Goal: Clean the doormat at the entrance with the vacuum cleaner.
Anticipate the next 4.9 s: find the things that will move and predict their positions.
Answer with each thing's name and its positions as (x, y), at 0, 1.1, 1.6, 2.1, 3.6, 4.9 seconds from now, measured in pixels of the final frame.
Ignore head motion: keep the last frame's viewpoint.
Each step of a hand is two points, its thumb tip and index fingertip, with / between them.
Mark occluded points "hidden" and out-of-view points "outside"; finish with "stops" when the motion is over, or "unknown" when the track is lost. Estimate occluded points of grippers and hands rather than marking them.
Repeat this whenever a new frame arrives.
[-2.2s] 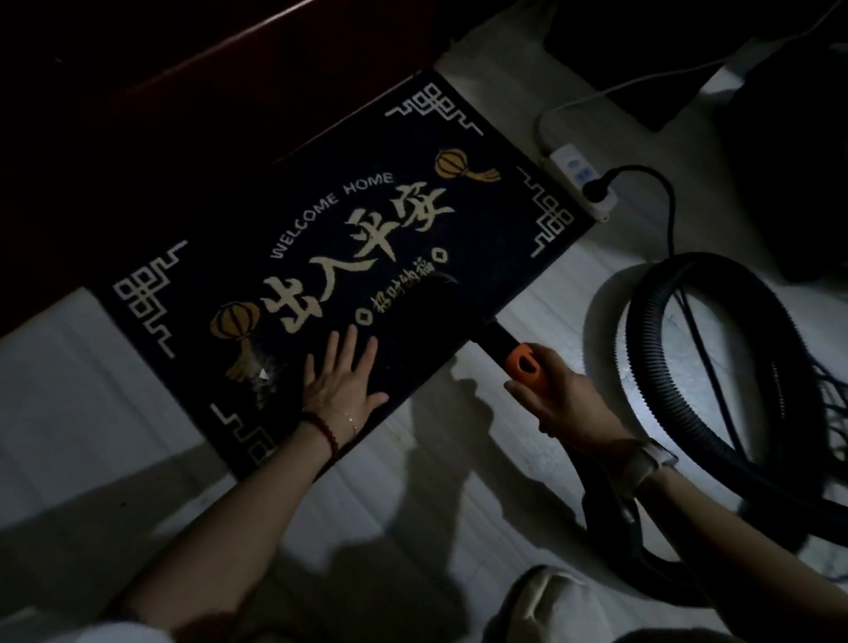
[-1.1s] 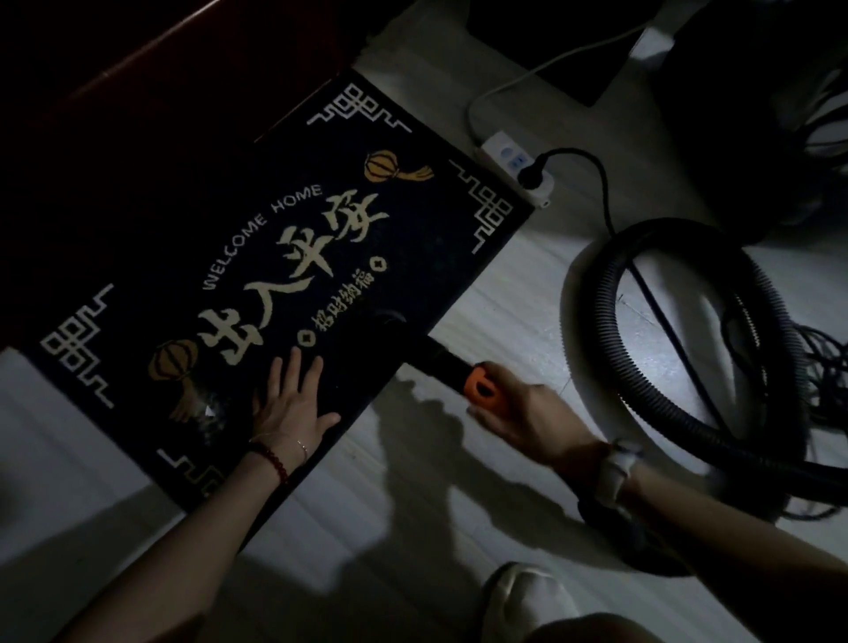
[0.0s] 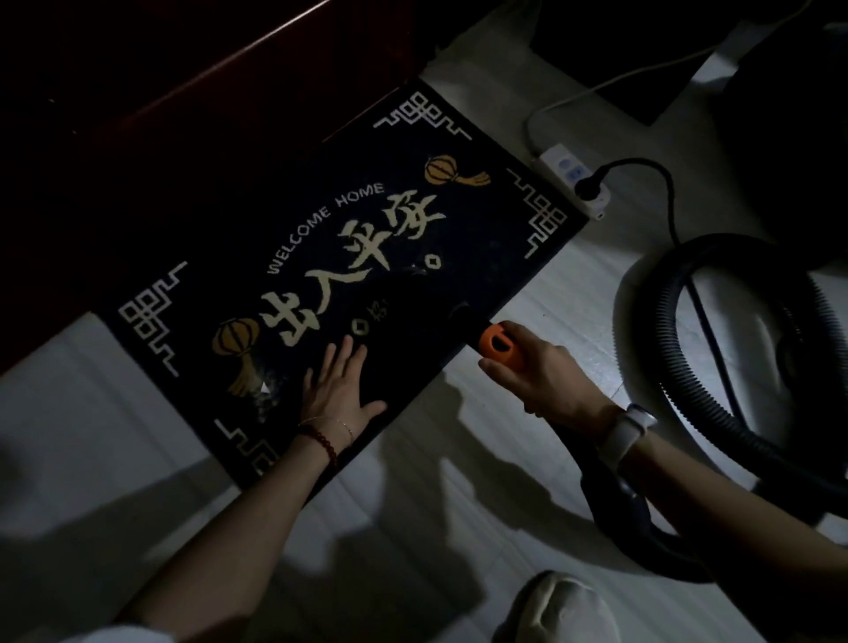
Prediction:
black vacuum hose with orange-collared nozzle: (613, 504) (508, 493) (498, 475) (496, 525) (519, 551) (593, 542)
left hand: (381, 395)/(360, 338) (270, 492)/(197, 425) stops
right hand: (479, 357)/(488, 318) (350, 387)/(361, 339) (333, 372)/(343, 332) (326, 430)/(329, 384) (307, 479)/(293, 425) (422, 398)/(411, 344)

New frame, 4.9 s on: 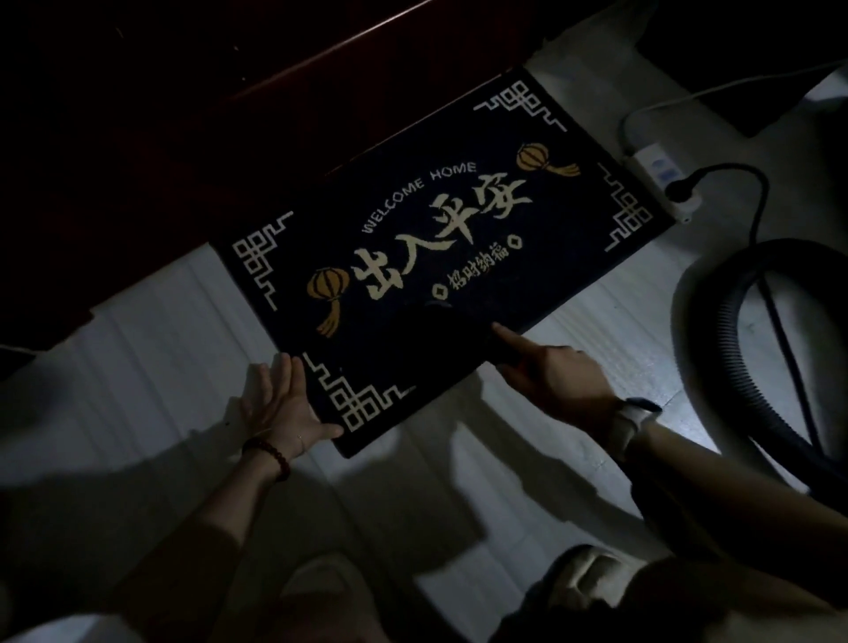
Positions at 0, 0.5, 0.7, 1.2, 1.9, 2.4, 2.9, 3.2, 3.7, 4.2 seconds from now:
black vacuum hose with orange-collared nozzle: (656, 510) (612, 473) (593, 543) (629, 563) (765, 514) (769, 436) (636, 303) (623, 311) (611, 288) (615, 305)
left hand: (342, 424)/(293, 355) (342, 424)/(293, 354) (341, 426)/(293, 354) (325, 383)/(295, 351) (422, 365)/(401, 307) (513, 337)/(508, 256) stops
right hand: (501, 359)/(497, 309) (491, 306)/(491, 262) (406, 424)/(388, 376) (422, 473)/(392, 420) (634, 326)/(632, 282) (694, 250)/(702, 219) (584, 138)/(593, 116) (489, 185)/(479, 161) (543, 134)/(553, 107) (500, 171)/(499, 139)

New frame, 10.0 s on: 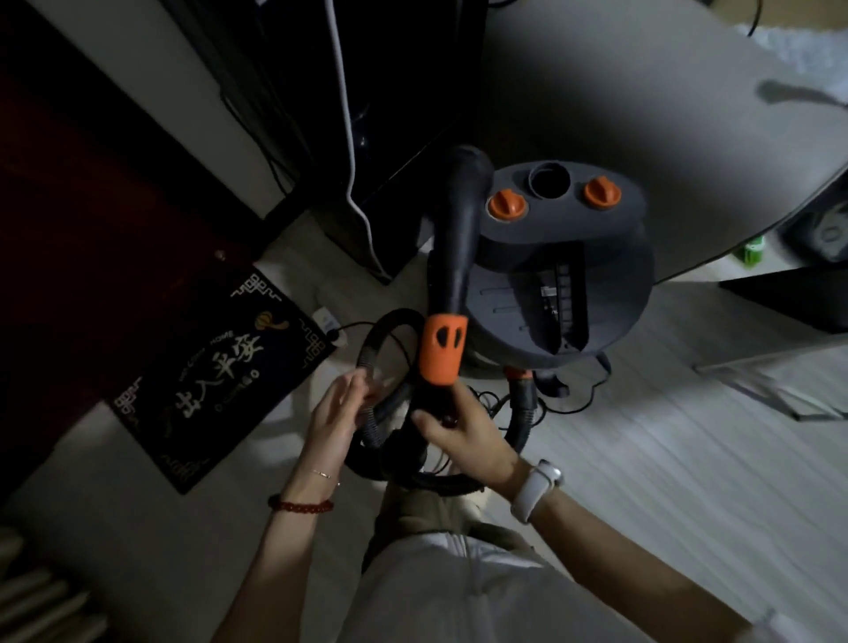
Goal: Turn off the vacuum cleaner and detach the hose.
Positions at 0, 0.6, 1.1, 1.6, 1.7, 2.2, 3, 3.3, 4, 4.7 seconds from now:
black vacuum hose with orange-collared nozzle: (404, 451) (389, 532) (286, 634) outside outside outside (516, 345) (476, 371) (316, 554) outside
left hand: (365, 367)/(376, 367) (314, 516)/(327, 524) (177, 597)/(104, 574) outside outside outside (414, 407)/(416, 334) (407, 396)/(433, 345) (279, 442)/(273, 460) outside
right hand: (411, 412)/(419, 386) (416, 430)/(441, 405) (392, 509)/(425, 468) (295, 546)/(306, 548) (241, 540)/(258, 536) outside (653, 307)/(649, 337) (510, 407)/(516, 339) (365, 567)/(364, 518) (242, 564)/(174, 555)

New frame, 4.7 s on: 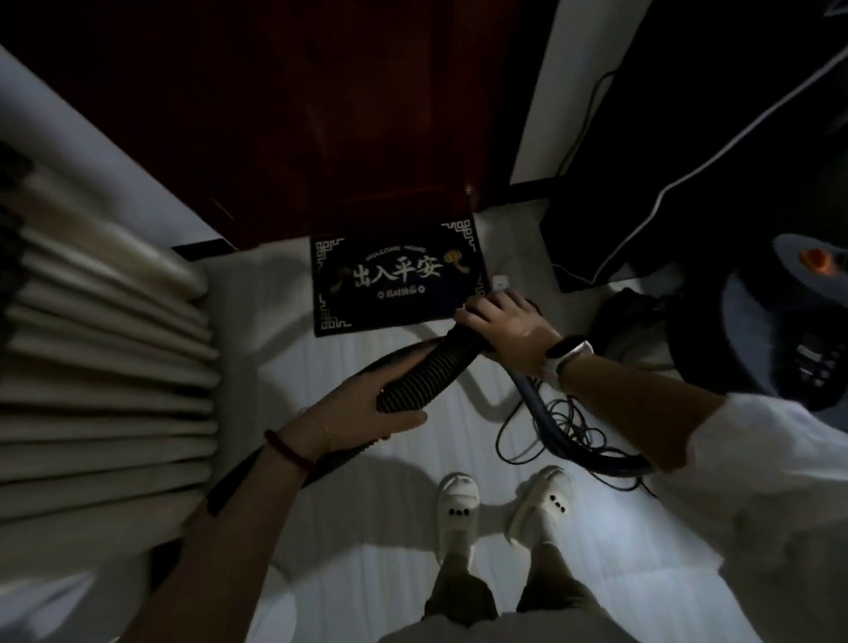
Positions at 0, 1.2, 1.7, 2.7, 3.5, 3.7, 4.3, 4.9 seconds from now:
black vacuum hose with orange-collared nozzle: (431, 371) outside outside outside outside outside (785, 403) (762, 403)
left hand: (428, 411)/(435, 338) outside outside outside outside outside (727, 399)/(694, 376) (698, 396)/(687, 364)
right hand: (490, 364)/(463, 324) outside outside outside outside outside (771, 431)/(779, 428) (753, 428)/(759, 419)

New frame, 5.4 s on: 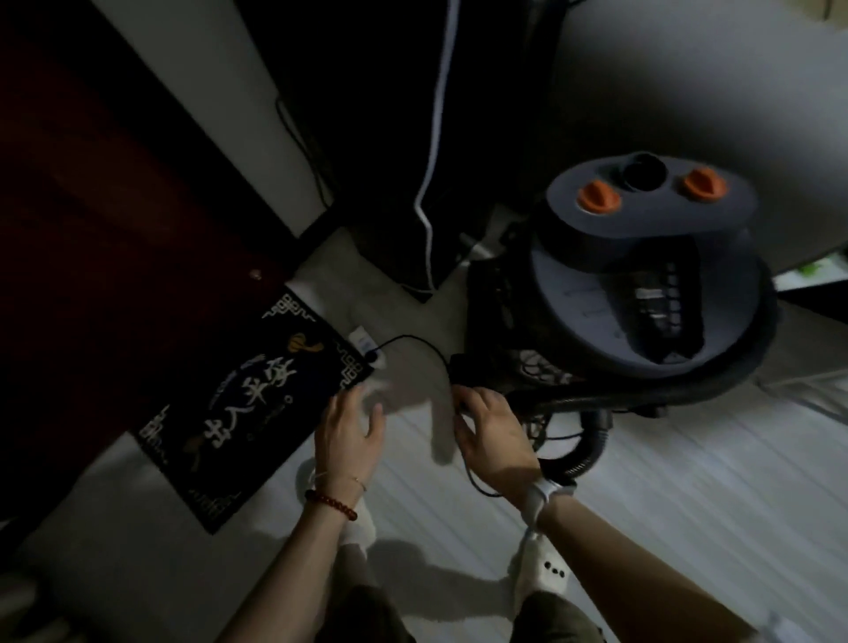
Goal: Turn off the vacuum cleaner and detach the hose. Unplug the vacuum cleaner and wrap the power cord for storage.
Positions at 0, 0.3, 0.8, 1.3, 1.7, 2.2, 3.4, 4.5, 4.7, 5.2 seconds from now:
black power cord with plug: (537, 431) (537, 431) (456, 357) (457, 363) (464, 367) (469, 369) (422, 452) outside outside (527, 577)
left hand: (381, 402)/(364, 385) (292, 364)/(289, 351) (368, 350)/(373, 328) (362, 364)/(372, 345) (367, 370)/(380, 343) (371, 369)/(377, 356) (374, 430)/(375, 449) outside outside outside
right hand: (453, 411)/(455, 378) (363, 374)/(363, 354) (365, 358)/(377, 366) (378, 349)/(380, 359) (390, 367)/(387, 364) (390, 380)/(388, 374) (403, 376)/(389, 378) outside unknown

